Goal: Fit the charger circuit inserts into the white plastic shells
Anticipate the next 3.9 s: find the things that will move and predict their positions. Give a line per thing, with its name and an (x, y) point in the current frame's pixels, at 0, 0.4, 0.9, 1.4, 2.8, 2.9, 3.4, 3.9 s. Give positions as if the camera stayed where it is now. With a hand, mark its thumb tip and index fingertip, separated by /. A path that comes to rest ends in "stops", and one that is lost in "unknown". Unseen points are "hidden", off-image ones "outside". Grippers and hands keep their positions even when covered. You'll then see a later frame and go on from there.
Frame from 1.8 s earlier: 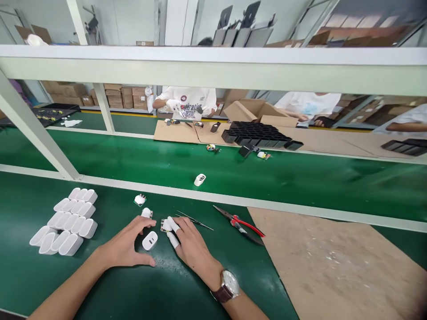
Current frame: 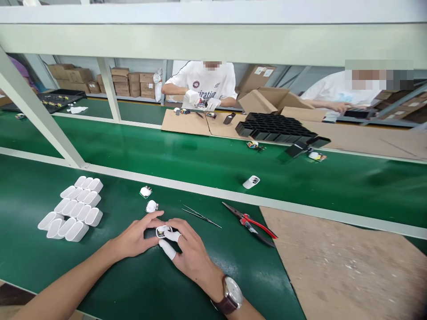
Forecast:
metal tweezers: (203, 217) (203, 217) (203, 217) (195, 218) (179, 245) stops
left hand: (160, 240)/(165, 212) (161, 241)/(165, 213) (161, 239)/(166, 215) (162, 242)/(170, 233) (166, 251)/(170, 229) stops
right hand: (165, 239)/(162, 233) (167, 241)/(158, 233) (168, 240)/(161, 230) (202, 223)/(193, 220) (192, 251)/(184, 252) (193, 251)/(186, 258) (197, 261)/(187, 266) (194, 253)/(184, 258)

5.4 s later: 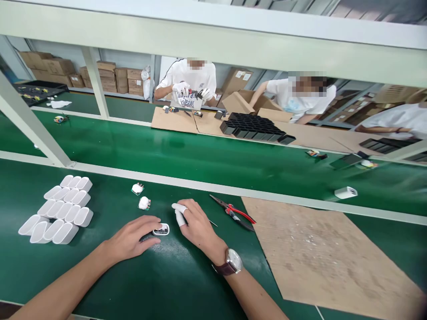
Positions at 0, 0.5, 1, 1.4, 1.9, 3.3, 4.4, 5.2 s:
white plastic charger shell: (161, 229) (163, 229) (163, 172) (154, 155) (198, 166) stops
white plastic charger shell: (85, 184) (85, 184) (85, 184) (85, 184) (85, 184) (141, 215) (146, 219) (153, 222)
white charger circuit insert: (144, 204) (144, 204) (144, 204) (144, 204) (144, 204) (168, 212) (163, 228) (163, 224)
left hand: (155, 239)/(162, 228) (156, 232)/(162, 233) (143, 177)/(144, 168) (126, 157)/(121, 148) (90, 182)/(82, 188) (120, 158)/(118, 153) (148, 232)/(153, 202) (151, 229)/(159, 203)
right hand: (182, 212)/(172, 207) (177, 219)/(166, 211) (176, 219)/(167, 214) (179, 218)/(168, 216) (149, 215)/(150, 195) (171, 216)/(163, 207) (168, 238)/(161, 216) (171, 232)/(167, 216)

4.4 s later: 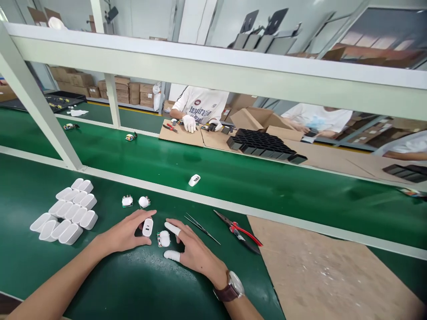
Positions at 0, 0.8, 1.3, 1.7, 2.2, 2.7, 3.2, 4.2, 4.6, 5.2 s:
white plastic charger shell: (147, 228) (155, 230) (155, 232) (158, 234) (161, 234) (167, 234) (172, 231) (147, 170) (151, 176) (151, 176)
white plastic charger shell: (89, 220) (89, 220) (89, 220) (89, 220) (89, 220) (89, 220) (89, 220) (89, 220) (88, 218) (129, 223)
white charger circuit insert: (144, 203) (144, 203) (144, 203) (144, 203) (144, 203) (144, 203) (144, 203) (144, 203) (144, 203) (163, 230)
left hand: (149, 241)/(156, 211) (152, 238)/(162, 212) (152, 239)/(163, 214) (154, 244)/(164, 216) (153, 241)/(161, 224) (156, 241)/(163, 241) (159, 240)/(163, 243) (129, 167)/(125, 165) (84, 226)/(82, 220) (128, 230)/(128, 232)
right hand: (168, 250)/(163, 226) (172, 244)/(169, 226) (172, 245)/(166, 226) (168, 246)/(164, 230) (167, 242)/(160, 231) (169, 241)/(163, 228) (177, 234)/(167, 223) (177, 233)/(167, 227) (160, 220)/(154, 210) (162, 234)/(158, 217)

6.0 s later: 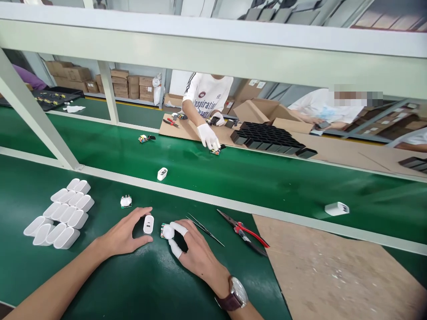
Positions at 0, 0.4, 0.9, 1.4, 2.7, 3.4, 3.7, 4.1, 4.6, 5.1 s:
white plastic charger shell: (148, 225) (153, 234) (154, 236) (161, 239) stops
white charger circuit insert: (167, 232) (164, 237) (163, 238) (162, 241) (162, 242) (159, 236) (160, 237) stops
metal tweezers: (206, 230) (206, 230) (206, 230) (206, 230) (206, 230) (182, 230) (172, 234) (174, 230) (177, 226) (179, 222)
left hand: (149, 237)/(152, 208) (152, 241)/(160, 216) (154, 241)/(162, 217) (155, 248)/(161, 217) (154, 244)/(161, 217) (155, 240)/(161, 217) (156, 241)/(161, 218) (156, 241)/(161, 218) (156, 242)/(160, 218) (154, 242)/(162, 244)
right hand: (175, 237)/(168, 225) (172, 246)/(163, 232) (171, 247)/(162, 240) (167, 249)/(163, 239) (165, 246)/(157, 234) (189, 235)/(181, 234) (184, 242)/(180, 251) (181, 241)/(176, 250) (182, 241)/(176, 250) (186, 227)/(178, 220)

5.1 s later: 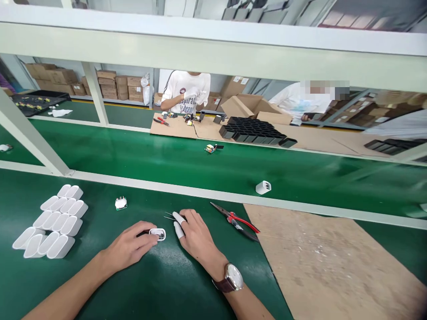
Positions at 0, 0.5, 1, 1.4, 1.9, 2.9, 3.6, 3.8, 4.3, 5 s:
white plastic charger shell: (157, 235) (143, 216) (127, 166) (219, 177) stops
white plastic charger shell: (79, 209) (79, 209) (79, 209) (79, 209) (76, 211) (138, 223) (143, 232) (143, 232) (150, 235) (151, 231)
white charger circuit insert: (121, 204) (121, 204) (121, 204) (121, 204) (121, 204) (152, 228) (152, 233) stops
metal tweezers: (175, 219) (184, 219) stops
left hand: (151, 241)/(159, 242) (145, 216)/(145, 217) (132, 169)/(132, 163) (110, 165)/(105, 158) (88, 205)/(83, 213) (140, 232)/(138, 213) (145, 236)/(148, 211) (145, 237)/(149, 211) (146, 244)/(151, 213) (146, 240)/(153, 239)
right hand: (181, 223)/(173, 217) (175, 236)/(162, 234) (174, 239)/(162, 236) (174, 240)/(161, 236) (137, 222)/(127, 216) (157, 234)/(151, 223) (160, 240)/(152, 222) (160, 240)/(152, 220) (154, 244)/(147, 235) (156, 239)/(148, 230)

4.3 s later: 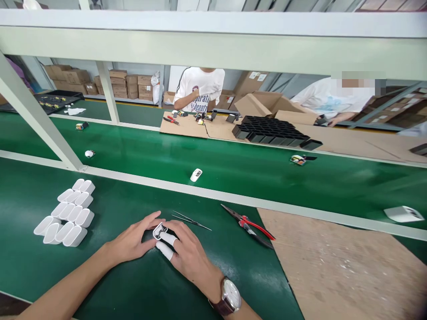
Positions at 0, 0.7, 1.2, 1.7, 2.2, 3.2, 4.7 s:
white plastic charger shell: (159, 232) (162, 225) (166, 229) (174, 236) (176, 179) (210, 177) (210, 177)
white plastic charger shell: (87, 187) (87, 187) (87, 187) (87, 187) (87, 187) (87, 187) (146, 220)
white charger circuit insert: (160, 233) (162, 232) (161, 231) (154, 218) hidden hidden hidden
white charger circuit insert: (89, 154) (89, 154) (89, 154) (89, 154) (89, 154) (171, 193) (164, 223)
left hand: (155, 240)/(161, 211) (155, 236)/(163, 236) (156, 236)/(162, 236) (151, 224)/(150, 223) (159, 174)/(154, 174) (157, 192)/(166, 187) (147, 218)/(147, 205)
right hand: (163, 241)/(156, 231) (165, 236)/(157, 227) (170, 232)/(163, 221) (173, 232)/(162, 223) (173, 236)/(161, 228) (170, 238)/(163, 234) (168, 231)/(167, 212)

